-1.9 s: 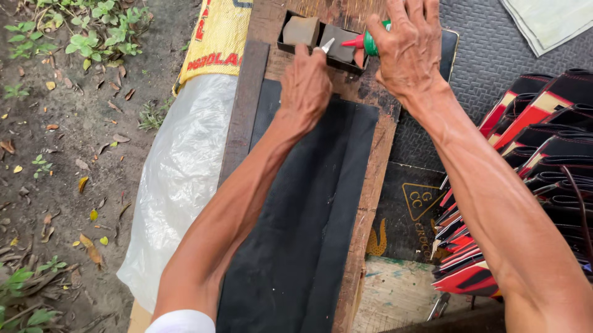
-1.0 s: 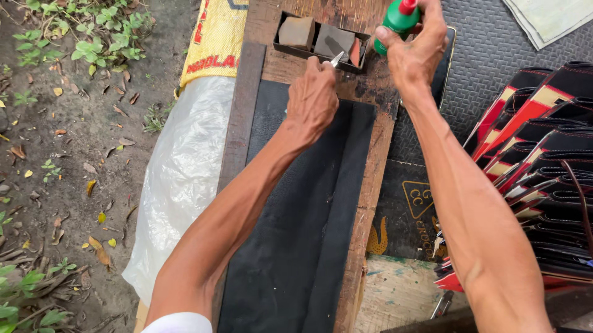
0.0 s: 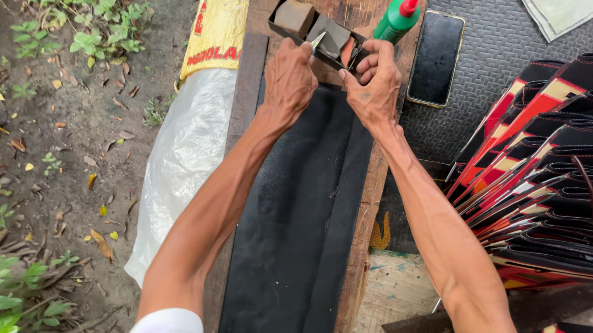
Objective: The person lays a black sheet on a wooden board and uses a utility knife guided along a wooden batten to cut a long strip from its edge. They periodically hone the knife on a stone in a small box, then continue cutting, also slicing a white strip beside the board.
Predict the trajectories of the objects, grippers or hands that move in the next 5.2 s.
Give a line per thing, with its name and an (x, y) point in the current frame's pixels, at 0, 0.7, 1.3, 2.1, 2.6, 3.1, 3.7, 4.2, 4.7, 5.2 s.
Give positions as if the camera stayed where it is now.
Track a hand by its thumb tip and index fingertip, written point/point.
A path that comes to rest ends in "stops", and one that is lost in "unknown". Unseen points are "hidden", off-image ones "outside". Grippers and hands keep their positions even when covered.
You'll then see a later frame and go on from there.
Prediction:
utility knife with light blue handle: (314, 43) (301, 44) (306, 45) (340, 58) (328, 43) (338, 53) (332, 43) (342, 57) (331, 58) (329, 58)
left hand: (310, 70)/(308, 65) (294, 48)/(291, 44) (294, 52)/(294, 50) (326, 71)/(327, 63) (325, 71)/(324, 64) (324, 71)/(323, 63) (326, 71)/(324, 62) (329, 71)/(326, 59) (319, 50)/(322, 68) (326, 54)/(325, 73)
right hand: (343, 73)/(365, 48) (347, 73)/(347, 52) (347, 75)/(351, 53) (354, 64)/(358, 59) (354, 67)/(360, 57) (354, 68)/(362, 53) stops

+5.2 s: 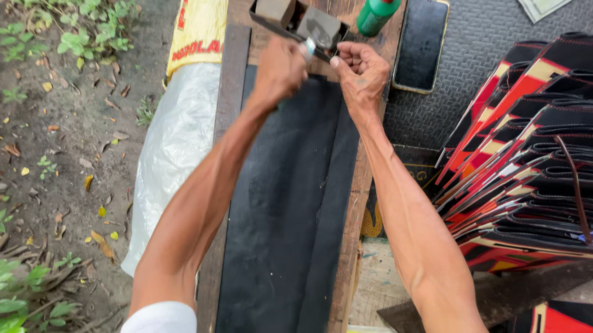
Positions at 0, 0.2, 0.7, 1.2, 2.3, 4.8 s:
utility knife with light blue handle: (308, 50) (310, 52) (301, 38) (308, 50) (299, 36) hidden
small black box of sharpening stones: (299, 22) (300, 23) (299, 22) (300, 22) (303, 28) (308, 34)
left hand: (304, 46)/(304, 65) (306, 44)/(304, 61) (299, 48)/(298, 63) (300, 42)/(297, 54) (297, 60)/(295, 53) (190, 33)/(183, 41)
right hand: (334, 57)/(341, 44) (334, 59)/(341, 46) (334, 57)/(341, 44) (333, 59)/(341, 45) (334, 56)/(340, 44) (326, 56)/(331, 33)

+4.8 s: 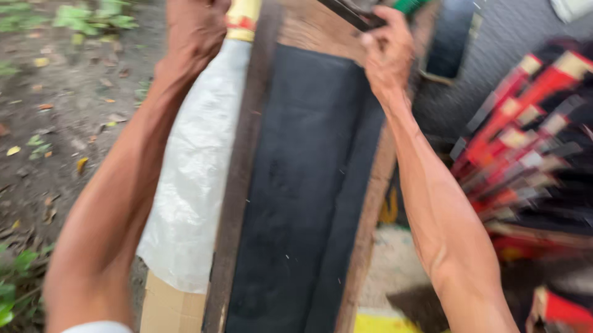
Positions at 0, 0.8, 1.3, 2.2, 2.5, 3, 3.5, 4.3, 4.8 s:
utility knife with light blue handle: hidden (375, 146) (391, 174) (182, 270) (176, 292) (175, 303) (185, 322) (187, 329) (189, 329)
left hand: (234, 0)/(225, 8) (382, 158)/(378, 154) (387, 169)/(377, 165) (179, 278)/(193, 266) (174, 302)/(182, 282) (172, 317)/(179, 298) outside/(187, 315) outside/(188, 324) outside/(191, 321)
right hand: (367, 33)/(376, 9) (366, 260)/(384, 247) (366, 263)/(381, 251) (249, 243)/(251, 212) (202, 303)/(211, 250) (206, 314)/(208, 262) (205, 332)/(212, 278) outside/(212, 293) outside/(213, 292)

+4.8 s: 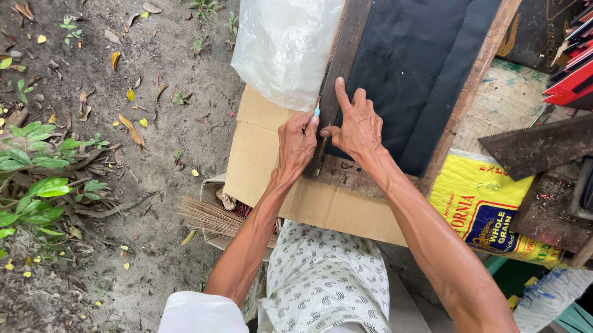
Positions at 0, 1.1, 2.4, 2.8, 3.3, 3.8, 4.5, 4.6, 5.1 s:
utility knife with light blue handle: (316, 113) (316, 115) (308, 142) (304, 157) (302, 163) (317, 113) stops
left hand: (315, 117)/(316, 108) (314, 118)/(312, 126) (306, 147)/(306, 156) (302, 159)/(303, 166) (300, 167)/(301, 171) (315, 118)/(317, 110) (318, 113)/(318, 107) (318, 113)/(318, 106) (317, 116)/(315, 125)

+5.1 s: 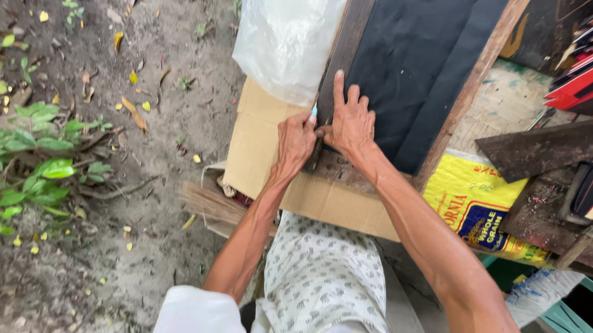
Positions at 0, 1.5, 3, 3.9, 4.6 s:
utility knife with light blue handle: (314, 112) (314, 110) (305, 136) (294, 133) (288, 124)
left hand: (312, 116)/(311, 124) (312, 113)/(313, 108) (303, 141)/(302, 151) (304, 137)/(295, 132) (300, 130)/(293, 123)

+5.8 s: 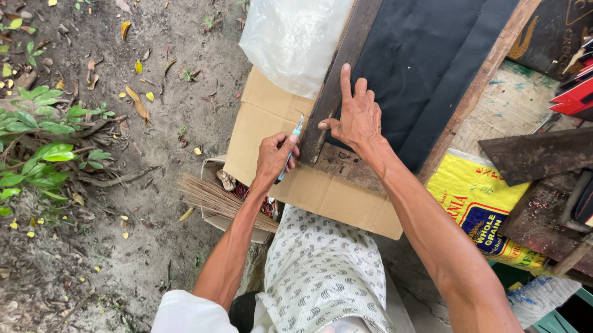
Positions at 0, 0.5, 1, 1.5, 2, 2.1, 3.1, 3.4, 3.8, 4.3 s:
utility knife with light blue handle: (294, 137) (290, 102) (247, 99) (304, 153) (297, 147) (287, 148) (292, 157) (295, 152) (296, 150) (292, 154)
long dark wooden batten: (348, 52) (348, 52) (348, 52) (348, 52) outside outside outside outside outside outside
left hand: (296, 136)/(298, 147) (310, 100)/(299, 104) (263, 91)/(256, 89) (319, 157)/(304, 145) (314, 149)/(305, 145) (307, 149)/(303, 149) (308, 153)/(304, 155) (310, 148)/(308, 150) (311, 145)/(308, 148) (309, 147)/(305, 154)
right hand: (321, 129)/(349, 66) (322, 129)/(349, 65) (325, 127)/(352, 67) (369, 86)/(389, 18) (368, 86)/(388, 7) (369, 84)/(389, 7) outside outside outside outside

